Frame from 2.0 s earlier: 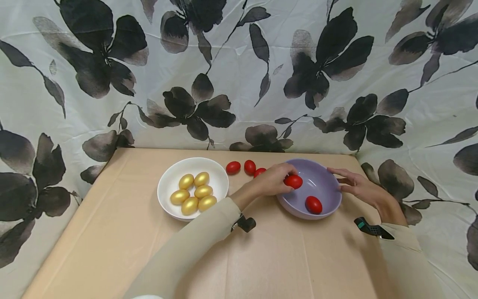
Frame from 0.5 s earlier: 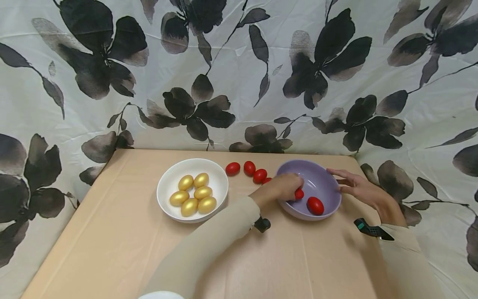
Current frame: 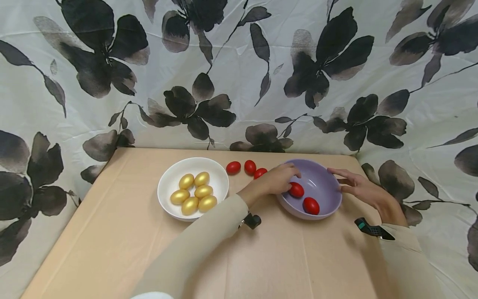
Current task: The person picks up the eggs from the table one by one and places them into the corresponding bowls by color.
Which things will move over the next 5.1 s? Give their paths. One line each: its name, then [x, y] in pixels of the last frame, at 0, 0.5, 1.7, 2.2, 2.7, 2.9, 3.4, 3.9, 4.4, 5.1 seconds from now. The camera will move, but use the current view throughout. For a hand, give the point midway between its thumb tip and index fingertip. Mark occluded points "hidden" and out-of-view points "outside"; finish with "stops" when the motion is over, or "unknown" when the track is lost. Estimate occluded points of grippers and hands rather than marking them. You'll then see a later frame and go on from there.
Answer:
red egg: [233, 168] [233, 168] hidden [244, 175] [244, 174] [250, 168] [258, 170] [270, 172] [279, 172] [290, 176]
left hand: [295, 182] [273, 166] [242, 165] [241, 175] [243, 173] [248, 170] [258, 170] [271, 172] [280, 173] [292, 177]

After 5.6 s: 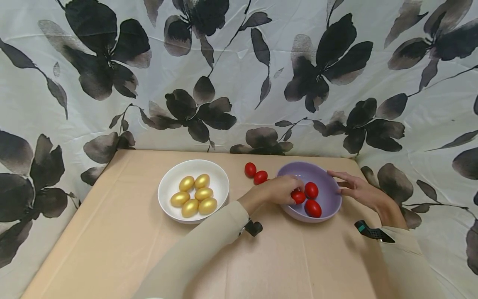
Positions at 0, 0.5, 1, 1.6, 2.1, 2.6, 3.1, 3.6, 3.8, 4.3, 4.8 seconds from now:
red egg: [298, 197] [295, 207] [298, 201] stops
red egg: [250, 170] [250, 170] [250, 170] [250, 170] [247, 176] [250, 174] [254, 171] [260, 173] [264, 174] [273, 178] [285, 183]
left hand: [299, 199] [298, 200] [273, 172] [253, 167] [243, 175] [248, 174] [252, 171] [261, 173] [265, 175] [274, 180] [286, 184]

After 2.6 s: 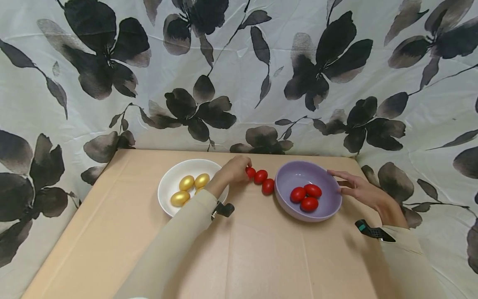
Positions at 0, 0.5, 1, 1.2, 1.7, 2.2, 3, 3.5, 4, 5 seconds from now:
red egg: [250, 173] [254, 169] [260, 171] [265, 172] [273, 176] [285, 181] [301, 194] stops
left hand: [248, 173] [252, 170] [261, 172] [265, 173] [274, 178] [286, 182] [300, 198] [300, 199] [285, 174] [263, 171]

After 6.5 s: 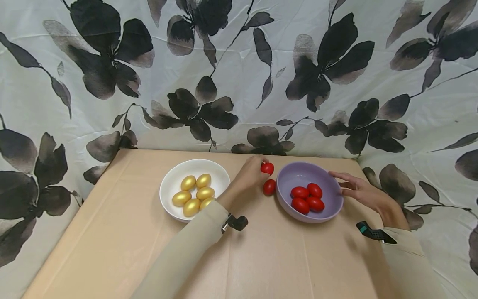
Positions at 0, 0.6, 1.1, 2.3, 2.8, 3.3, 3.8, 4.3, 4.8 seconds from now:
red egg: [267, 168] [279, 171] [293, 179] [307, 198] [298, 184] stops
left hand: [267, 168] [280, 171] [294, 180] [310, 196] [294, 180] [272, 179] [270, 186] stops

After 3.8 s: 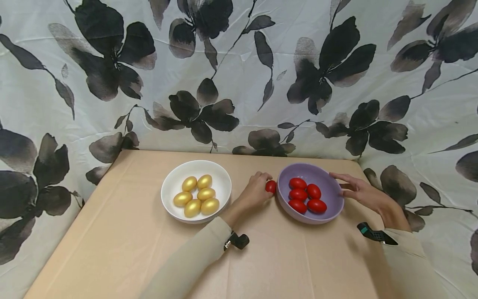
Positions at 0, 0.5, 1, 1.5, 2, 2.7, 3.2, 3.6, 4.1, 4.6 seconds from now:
red egg: [270, 187] [271, 186] [272, 187] [271, 184] [271, 175] [282, 170] [294, 176] [300, 185] [306, 190] [309, 195]
left hand: [270, 187] [270, 188] [271, 189] [270, 186] [271, 176] [283, 170] [295, 177] [302, 187] [307, 191] [307, 192]

